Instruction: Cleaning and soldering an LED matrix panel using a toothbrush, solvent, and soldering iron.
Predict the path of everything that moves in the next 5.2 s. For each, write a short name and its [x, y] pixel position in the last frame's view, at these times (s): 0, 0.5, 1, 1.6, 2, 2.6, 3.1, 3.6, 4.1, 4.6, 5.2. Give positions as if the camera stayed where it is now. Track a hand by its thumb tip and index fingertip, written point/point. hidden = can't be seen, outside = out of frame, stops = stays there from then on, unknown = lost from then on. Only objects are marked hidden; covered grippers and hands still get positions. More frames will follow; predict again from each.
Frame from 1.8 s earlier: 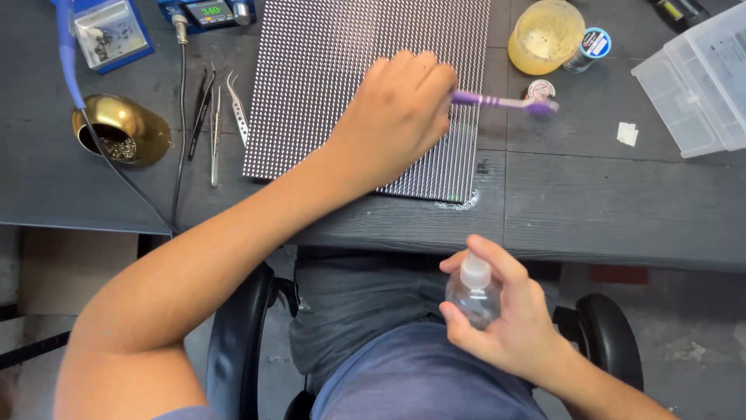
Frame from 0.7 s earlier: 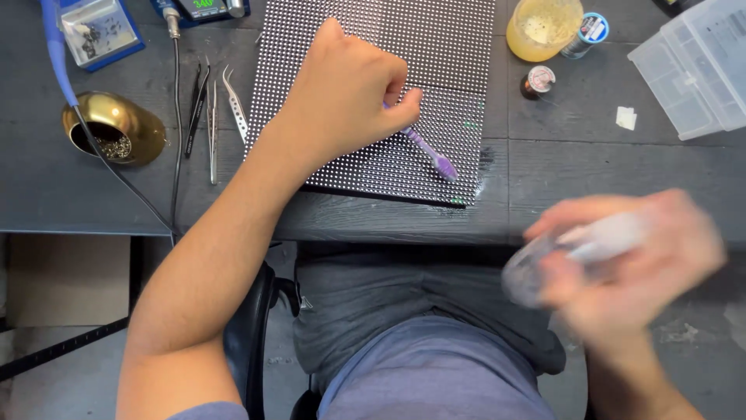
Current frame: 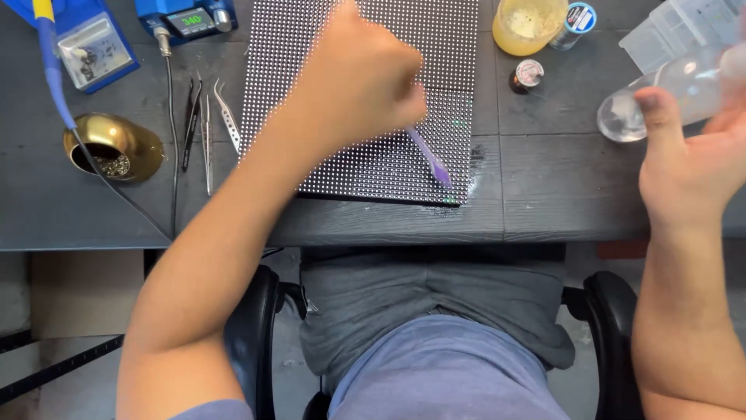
purple and white toothbrush: [411, 133] [409, 134] [408, 125] [419, 140] [402, 136] [417, 145] [409, 134] [399, 118] [396, 115] [388, 126] [401, 144]
clear spray bottle: [682, 93] [603, 111] stops
left hand: [412, 94]/[386, 105] [424, 94]/[399, 106] [423, 85]/[397, 95] [421, 97]/[398, 106] [419, 95]/[391, 100] [421, 103]/[395, 110] [413, 92]/[385, 101] [404, 93]/[382, 100] [403, 94]/[379, 105] [392, 90]/[371, 99] [402, 109]/[378, 117]
right hand: [646, 96]/[719, 54] [473, 234]/[459, 145] [466, 199]/[455, 142] [470, 193]/[455, 142] [467, 193]/[452, 144] [464, 194]/[450, 143] [463, 194]/[449, 142] [466, 194]/[452, 139] [469, 195]/[453, 134] [471, 196]/[456, 134] unknown

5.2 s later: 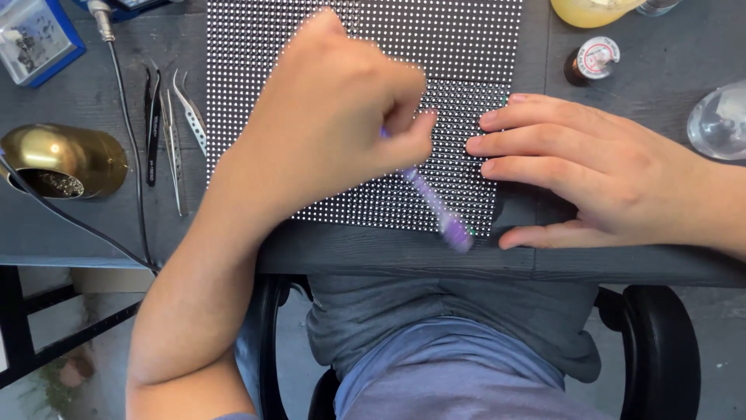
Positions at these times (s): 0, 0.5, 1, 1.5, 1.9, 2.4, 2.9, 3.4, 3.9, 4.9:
purple and white toothbrush: [409, 174] [412, 185] [432, 175] [425, 153] [414, 129] [404, 93] [407, 90] [408, 90] [406, 91] [404, 67]
left hand: [413, 122]/[379, 137] [426, 111]/[395, 128] [445, 111]/[407, 134] [438, 103]/[408, 123] [419, 58]/[375, 91] [403, 20]/[360, 70] [404, 20]/[368, 68] [400, 23]/[368, 65] [404, 19]/[363, 66] [434, 17]/[350, 60]

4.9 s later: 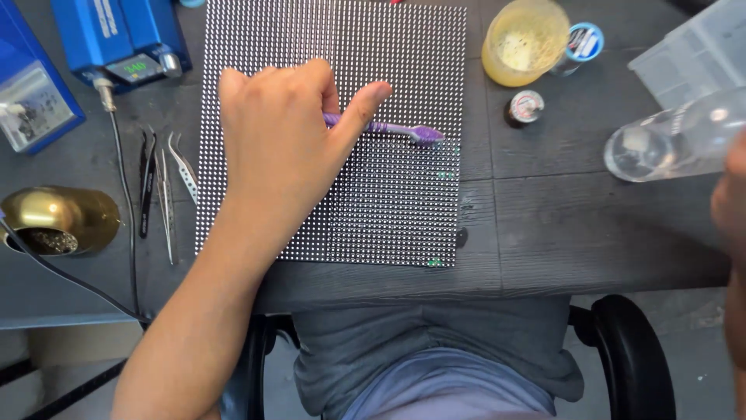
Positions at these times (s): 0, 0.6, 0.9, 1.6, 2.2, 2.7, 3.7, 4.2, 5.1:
purple and white toothbrush: [368, 125] [358, 122] [357, 125] [342, 119] [378, 125] [389, 110] [391, 124] [399, 124] [580, 193]
clear spray bottle: [682, 139] outside [644, 240] [518, 230] [597, 209] outside outside outside outside
left hand: [389, 87]/[325, 121] [375, 79]/[323, 118] [367, 81]/[315, 122] [344, 73]/[301, 116] [376, 78]/[340, 110] [384, 73]/[354, 97] [380, 78]/[355, 104] [411, 73]/[365, 106] [239, 341]/[204, 318]

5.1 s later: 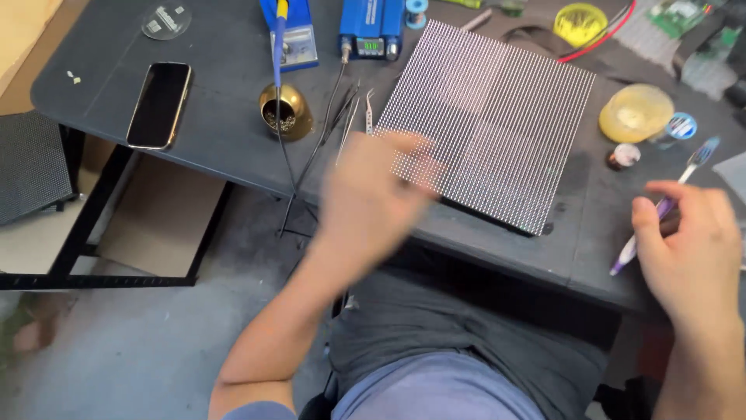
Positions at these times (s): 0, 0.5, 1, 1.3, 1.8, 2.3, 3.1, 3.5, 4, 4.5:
straight silver tweezers: [349, 123] [352, 121] [540, 247] [650, 260] [614, 228] [636, 198] stops
blue and yellow soldering iron: [280, 33] [280, 33] [280, 33] [280, 33] [280, 33] [280, 33] [262, 57] [465, 195] [462, 198] [464, 201]
blue solder spool with label: [677, 129] [677, 129] [677, 129] [677, 129] [677, 129] [677, 129] [655, 200] [589, 220] stops
left hand: [440, 178]/[431, 154] [346, 142]/[338, 149] [517, 270]/[519, 261] [450, 217]/[445, 190] [324, 106]/[319, 106] [254, 75]/[283, 35] [300, 67]/[304, 48] [473, 186]/[463, 183] [462, 172]/[461, 165] [465, 178]/[469, 163]
right hand: [647, 205]/[647, 191] [641, 223]/[643, 217] [510, 268]/[522, 244] [628, 236]/[620, 229] [631, 201]/[626, 188] [695, 157]/[717, 122] [651, 211]/[667, 174] [557, 236]/[594, 204] [564, 231]/[604, 207] [560, 231]/[599, 208]

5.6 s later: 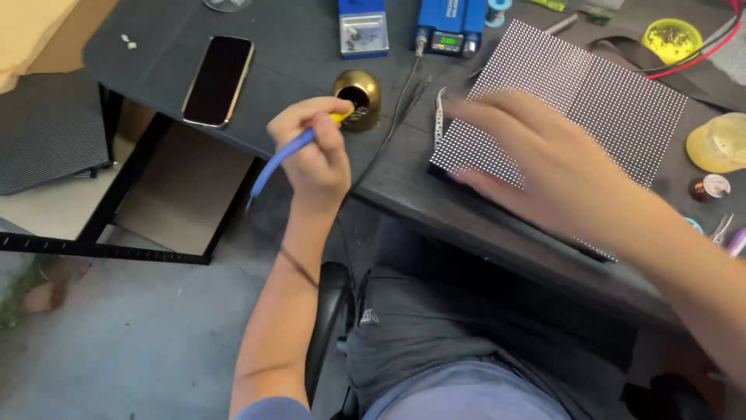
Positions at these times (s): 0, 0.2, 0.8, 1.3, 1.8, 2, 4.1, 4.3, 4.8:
blue and yellow soldering iron: [308, 135] [306, 133] [307, 137] [317, 128] [303, 125] [305, 126] [572, 186] [591, 189] [611, 215]
left hand: [321, 121]/[318, 115] [318, 114]/[322, 109] [311, 114]/[327, 112] [332, 112]/[336, 109] [324, 107]/[335, 101] [325, 106]/[340, 102] [572, 200]/[561, 186] [587, 205]/[569, 193] [607, 230]/[596, 216]
right hand: [463, 163]/[461, 105] [371, 120]/[338, 53] [367, 128]/[327, 79] [368, 125]/[332, 78] [374, 126]/[336, 73] [376, 127]/[337, 71] outside/[706, 387] [704, 417]/[686, 392] [666, 229]/[693, 205]

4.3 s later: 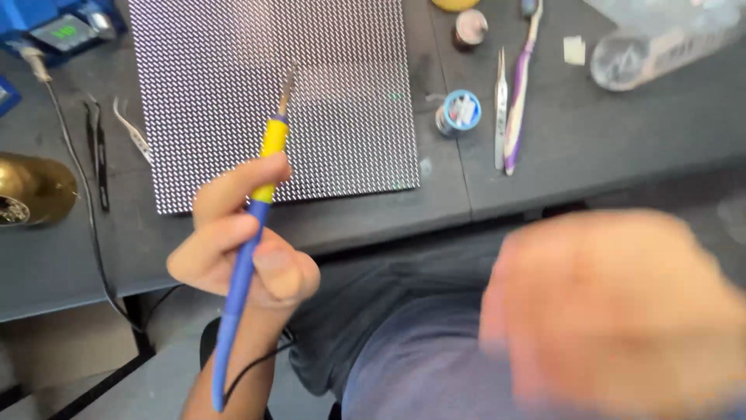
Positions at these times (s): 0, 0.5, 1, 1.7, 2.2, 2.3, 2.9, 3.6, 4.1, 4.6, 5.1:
blue and yellow soldering iron: [260, 208] [317, 212] [333, 182] [354, 180] [358, 176] [358, 176] [359, 177] [360, 178] [360, 178] [360, 182] [351, 195]
blue solder spool with label: [458, 114] [446, 105] [462, 113] [477, 110] [478, 110] [478, 111] [479, 110] [480, 110] [482, 111] [485, 109] [477, 48]
left hand: [256, 245]/[232, 237] [316, 242]/[300, 228] [310, 193]/[309, 186] [321, 194]/[327, 190] [321, 191]/[331, 186] [320, 189]/[331, 184] [319, 191]/[330, 185] [322, 194]/[332, 188] [321, 193]/[332, 188] [321, 196]/[331, 190] [327, 208]/[327, 199]
right hand: [529, 358]/[505, 340] [437, 127]/[444, 85] [448, 149]/[473, 115] [463, 151]/[476, 114] [462, 153]/[478, 115] [462, 153]/[478, 115] [464, 153]/[479, 115] [465, 154]/[481, 116] [465, 154]/[480, 116] [466, 154]/[483, 115] [474, 85]/[482, 56]

